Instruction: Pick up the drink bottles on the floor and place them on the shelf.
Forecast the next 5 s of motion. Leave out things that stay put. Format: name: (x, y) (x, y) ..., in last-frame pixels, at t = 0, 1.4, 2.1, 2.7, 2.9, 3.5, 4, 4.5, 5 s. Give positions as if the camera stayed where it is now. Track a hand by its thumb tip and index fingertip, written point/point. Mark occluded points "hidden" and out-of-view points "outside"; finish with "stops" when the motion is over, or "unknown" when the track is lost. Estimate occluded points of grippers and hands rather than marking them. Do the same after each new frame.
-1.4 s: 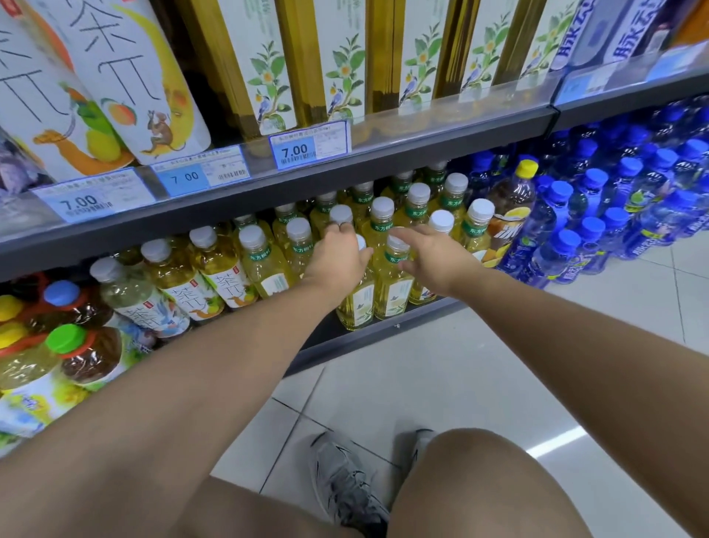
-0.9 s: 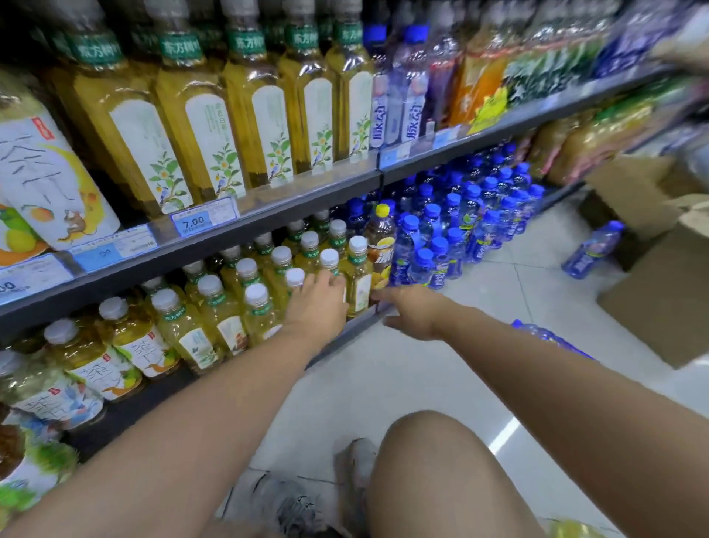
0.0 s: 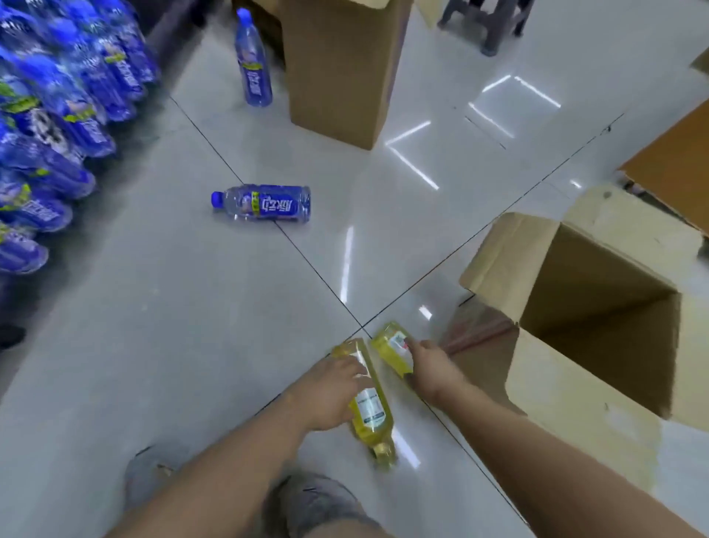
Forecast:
square yellow tea bottle with green neck band: (368, 399) (283, 345) (171, 375) outside hidden outside outside outside outside
square yellow tea bottle with green neck band: (399, 352) (342, 342) (251, 333) outside outside outside outside outside outside
left hand: (348, 421)/(364, 388) (303, 395)/(274, 398) (158, 340)/(130, 348) unknown
right hand: (406, 374)/(407, 341) (349, 393)/(369, 394) (260, 291)/(284, 298) outside unknown

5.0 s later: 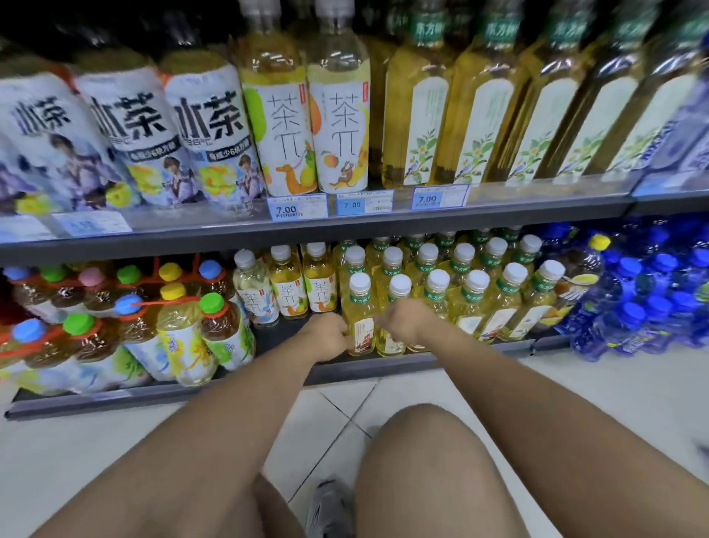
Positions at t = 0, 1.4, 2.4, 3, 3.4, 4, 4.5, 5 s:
Cha Pi amber tea bottle with camel label: hidden (211, 500) (268, 410) (288, 315) (295, 310) (295, 307) (296, 303) (298, 298)
Cha Pi pale tea bottle with pink label: hidden (180, 452) (309, 355) (325, 326) (324, 320) (331, 317) (332, 300) (332, 291)
left hand: (354, 341)/(345, 345) (191, 536)/(189, 497) (272, 392)/(245, 380) (300, 303)/(268, 293) (296, 300)/(276, 289) (298, 319)/(296, 338) (296, 328)/(296, 339) (173, 396)/(177, 403)
right hand: (374, 314)/(393, 335) (163, 454)/(173, 428) (300, 348)/(306, 329) (323, 308)/(316, 287) (330, 299)/(323, 280) (320, 337)/(321, 352) (320, 339)/(315, 339) (179, 368)/(187, 369)

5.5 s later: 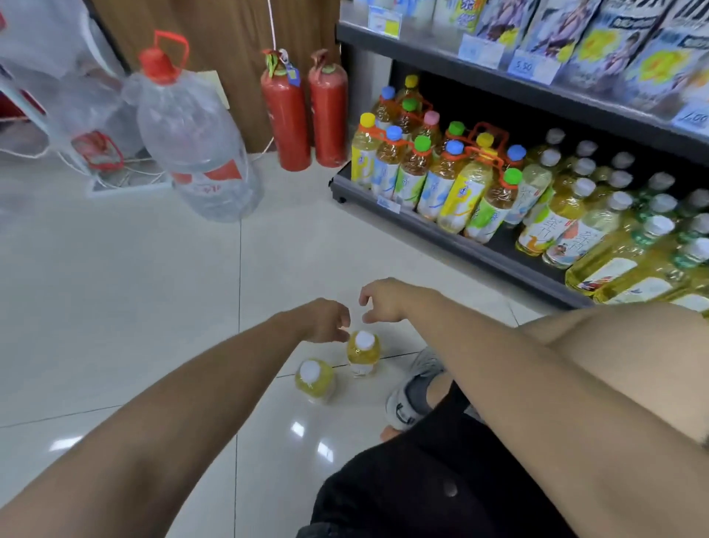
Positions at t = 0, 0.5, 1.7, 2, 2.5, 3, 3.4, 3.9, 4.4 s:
Cha Pi pale yellow tea bottle: (316, 379) (320, 380) (506, 194) (522, 226) (545, 231) (544, 241) (544, 239) (543, 241) (552, 241)
Cha Pi amber tea bottle with peach label: (363, 351) (359, 356) (571, 207) (573, 243) (582, 249) (573, 254) (575, 253) (577, 252) (590, 248)
left hand: (348, 338)/(345, 326) (317, 375)/(316, 352) (535, 159)/(511, 150) (557, 187)/(534, 180) (576, 195)/(559, 194) (590, 208)/(570, 206) (593, 211)/(570, 200) (577, 214)/(568, 205) (607, 216)/(590, 207)
right hand: (363, 318)/(364, 302) (361, 351)/(359, 337) (610, 170)/(619, 165) (613, 215)/(612, 209) (627, 228)/(614, 215) (608, 233)/(605, 222) (605, 230)/(612, 226) (606, 221)/(616, 227) (628, 224)/(638, 214)

